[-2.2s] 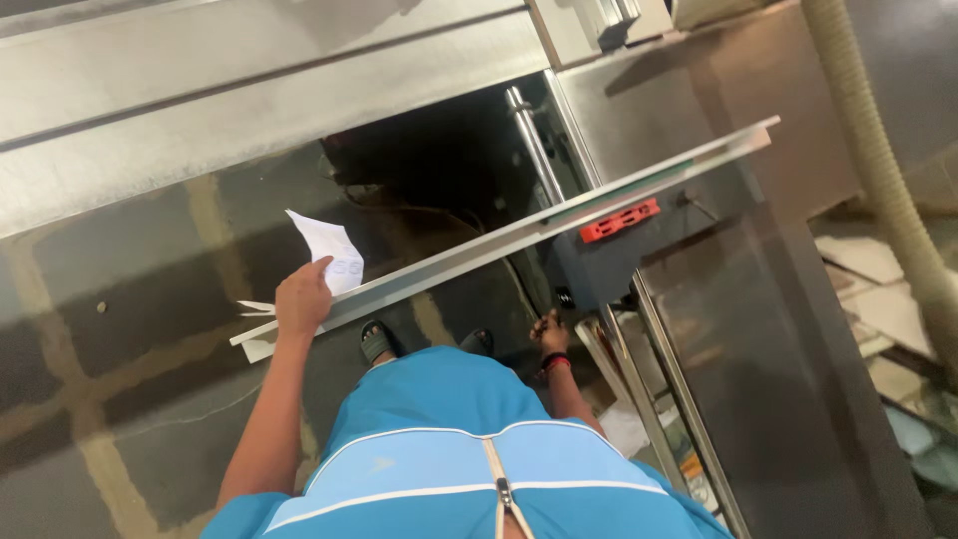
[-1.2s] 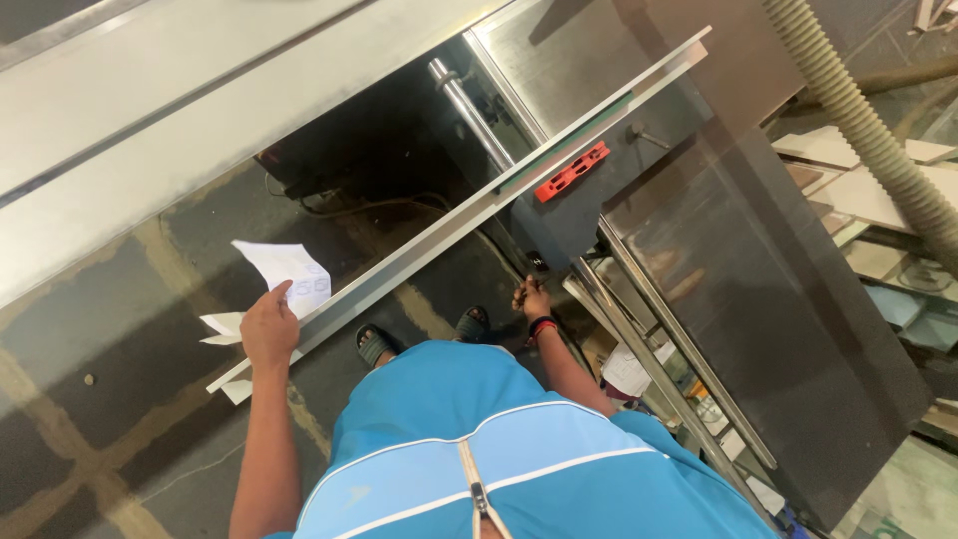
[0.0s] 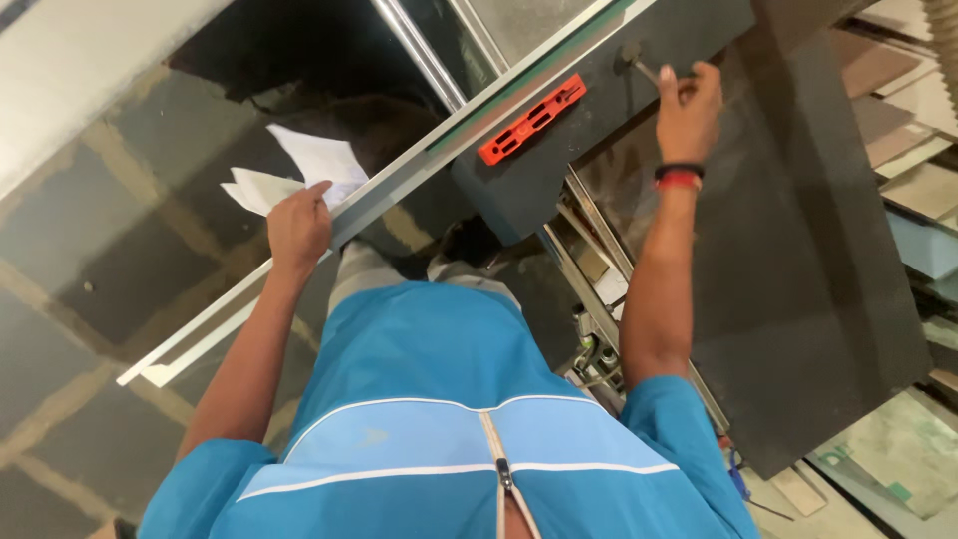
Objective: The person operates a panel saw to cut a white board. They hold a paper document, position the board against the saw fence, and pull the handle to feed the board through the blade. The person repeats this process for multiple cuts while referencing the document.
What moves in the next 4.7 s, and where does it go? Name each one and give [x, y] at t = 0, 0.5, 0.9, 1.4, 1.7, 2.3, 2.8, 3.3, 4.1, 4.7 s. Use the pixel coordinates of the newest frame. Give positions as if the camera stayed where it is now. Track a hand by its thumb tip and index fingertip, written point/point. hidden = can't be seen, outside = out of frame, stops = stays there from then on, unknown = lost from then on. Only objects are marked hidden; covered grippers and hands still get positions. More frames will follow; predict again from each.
white sheet of printed labels: [311, 168] [312, 146] [183, 76] outside outside outside outside outside outside outside
aluminium saw rip fence with dark carriage: [442, 147] [483, 137] [466, 100] [450, 69] [444, 40] [465, 40] [461, 45] [461, 45] [462, 59] [465, 53]
metal fence locking lever: [647, 69] [664, 41] outside outside outside outside outside outside stops
left hand: [320, 199]/[330, 184] [324, 196]/[333, 166] [264, 178]/[246, 149] outside outside outside outside outside outside outside
right hand: [665, 62]/[694, 61] [659, 55]/[670, 68] [643, 20]/[650, 38] [634, 9]/[638, 22] outside outside outside [582, 132]/[566, 122] [567, 110]/[562, 117] [575, 96]/[567, 108]

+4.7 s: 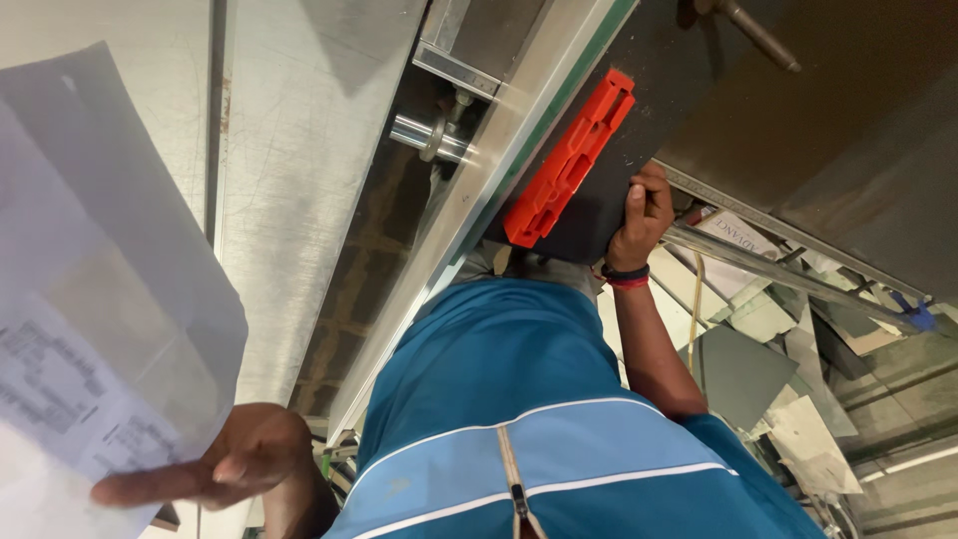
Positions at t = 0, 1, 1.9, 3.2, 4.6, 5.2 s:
white sheet of printed labels: [102, 307] [734, 230] [809, 237] [748, 245] [613, 264] hidden
aluminium saw rip fence with dark carriage: [494, 157] [517, 143] stops
left hand: [234, 442]/[177, 466] [399, 252]/[382, 160] [388, 194]/[403, 191] [399, 216]/[410, 190] [410, 234]/[426, 247] [408, 209]/[436, 212]
right hand: [638, 187]/[630, 184] [759, 288]/[772, 258] [822, 283]/[849, 255] [752, 291]/[767, 276] [625, 257]/[619, 245] [584, 208]/[574, 201]

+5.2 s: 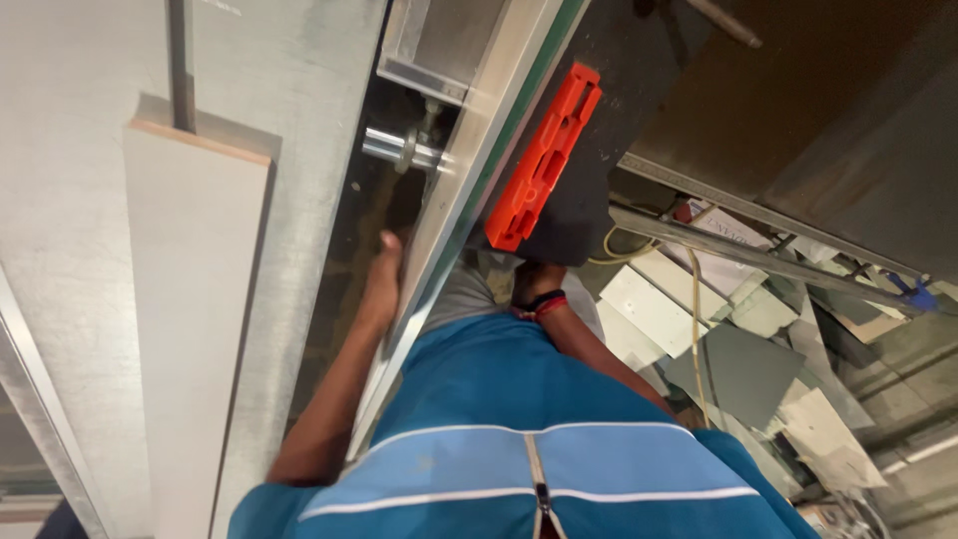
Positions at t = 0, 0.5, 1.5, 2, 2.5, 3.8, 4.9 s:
white sheet of printed labels: hidden hidden [516, 223] [550, 228] [575, 465] [575, 355] [790, 374]
long white laminated board: [195, 322] [195, 322] [195, 322] [195, 322] [195, 322] [195, 322] [345, 360]
left hand: [372, 232]/[405, 234] [371, 286]/[386, 317] [381, 310]/[395, 318] [362, 378]/[326, 373] [413, 411]/[404, 398] [367, 444]/[359, 433] [448, 181]/[352, 154]
right hand: [555, 219]/[544, 213] [540, 214]/[531, 209] [521, 198]/[513, 192] [564, 229]/[560, 217] [594, 474]/[602, 478] [653, 387]/[640, 385] [838, 449]/[867, 428]

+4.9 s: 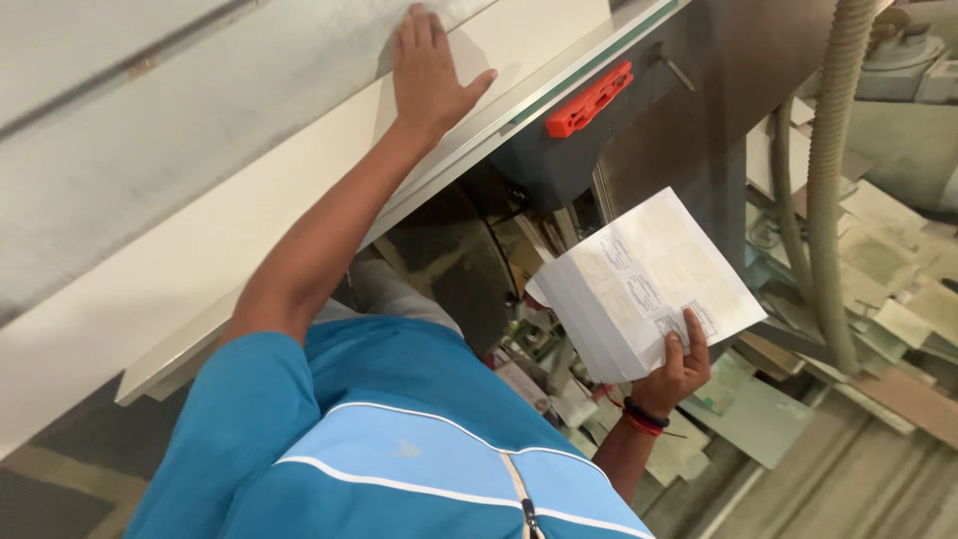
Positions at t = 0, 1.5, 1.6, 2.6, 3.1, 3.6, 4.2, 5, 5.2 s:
white sheet of printed labels: [647, 284] [672, 304] [674, 303] [671, 273] [678, 258] [670, 252] [667, 286] [677, 325] [653, 340]
long white laminated board: [284, 187] hidden [424, 148] [741, 217] [741, 217] [741, 217] hidden hidden hidden
green strip of board: [591, 63] [591, 63] [591, 63] [561, 92] [555, 104] [486, 171] [556, 51] hidden hidden
right hand: [670, 338]/[686, 312] [682, 358]/[701, 339] [676, 357]/[699, 337] [665, 327]/[689, 309] [670, 313]/[695, 294] [661, 311]/[686, 290] [653, 343]/[680, 325] [658, 370]/[678, 359] [641, 384]/[658, 372]

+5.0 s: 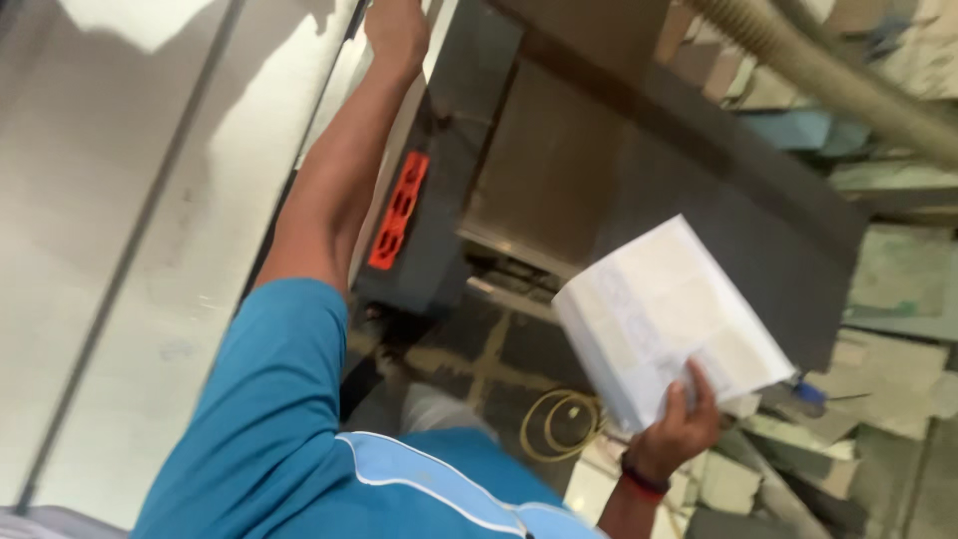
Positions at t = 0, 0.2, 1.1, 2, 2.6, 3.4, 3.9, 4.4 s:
white sheet of printed labels: [671, 322] [663, 348] [620, 317] [544, 323] [521, 305] [532, 271] [524, 278] [521, 287]
right hand: [676, 389]/[694, 363] [674, 409]/[690, 383] [635, 399]/[651, 371] [571, 395]/[579, 365] [585, 372]/[592, 324] [602, 326]/[661, 254] [595, 329]/[655, 264] [594, 335]/[639, 271]

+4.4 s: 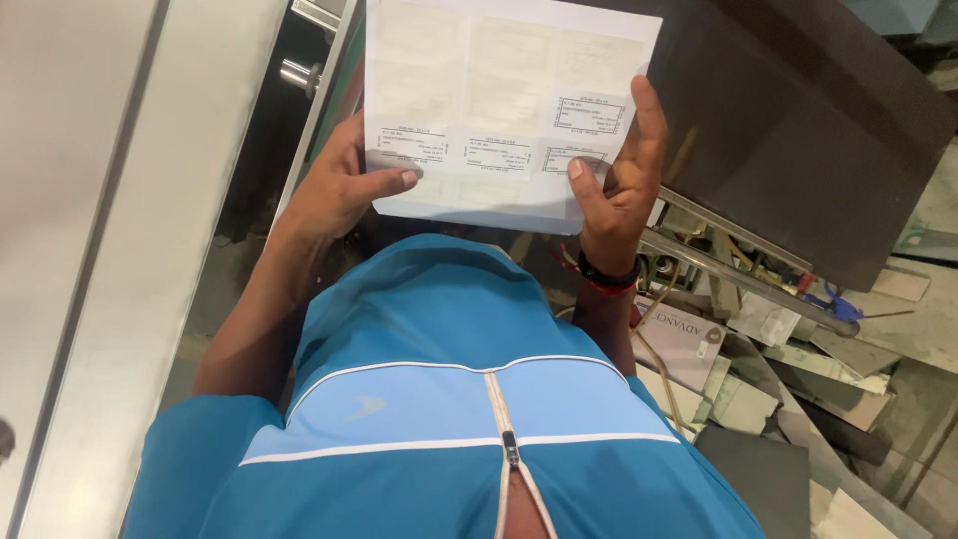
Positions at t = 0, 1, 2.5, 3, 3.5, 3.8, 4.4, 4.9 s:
white sheet of printed labels: [501, 114] [485, 143] [586, 219] [582, 217] [578, 215] [582, 214] [579, 216] [569, 213]
small white sticker label: hidden [461, 171] [601, 46] [657, 5] [626, 43] [629, 46] [626, 53] [632, 41]
left hand: [412, 182]/[413, 109] [470, 201]/[472, 147] [567, 204]/[581, 187] [564, 201]/[572, 198] [557, 200]/[567, 197] [559, 199]/[566, 201] [560, 196]/[574, 191] [559, 187]/[592, 157]
right hand: [577, 171]/[628, 93] [496, 200]/[502, 178] [609, 23]/[607, 33] outside/[667, 2] [630, 58]/[633, 52] [636, 60]/[636, 55] [623, 87]/[630, 51] [595, 101]/[626, 47]

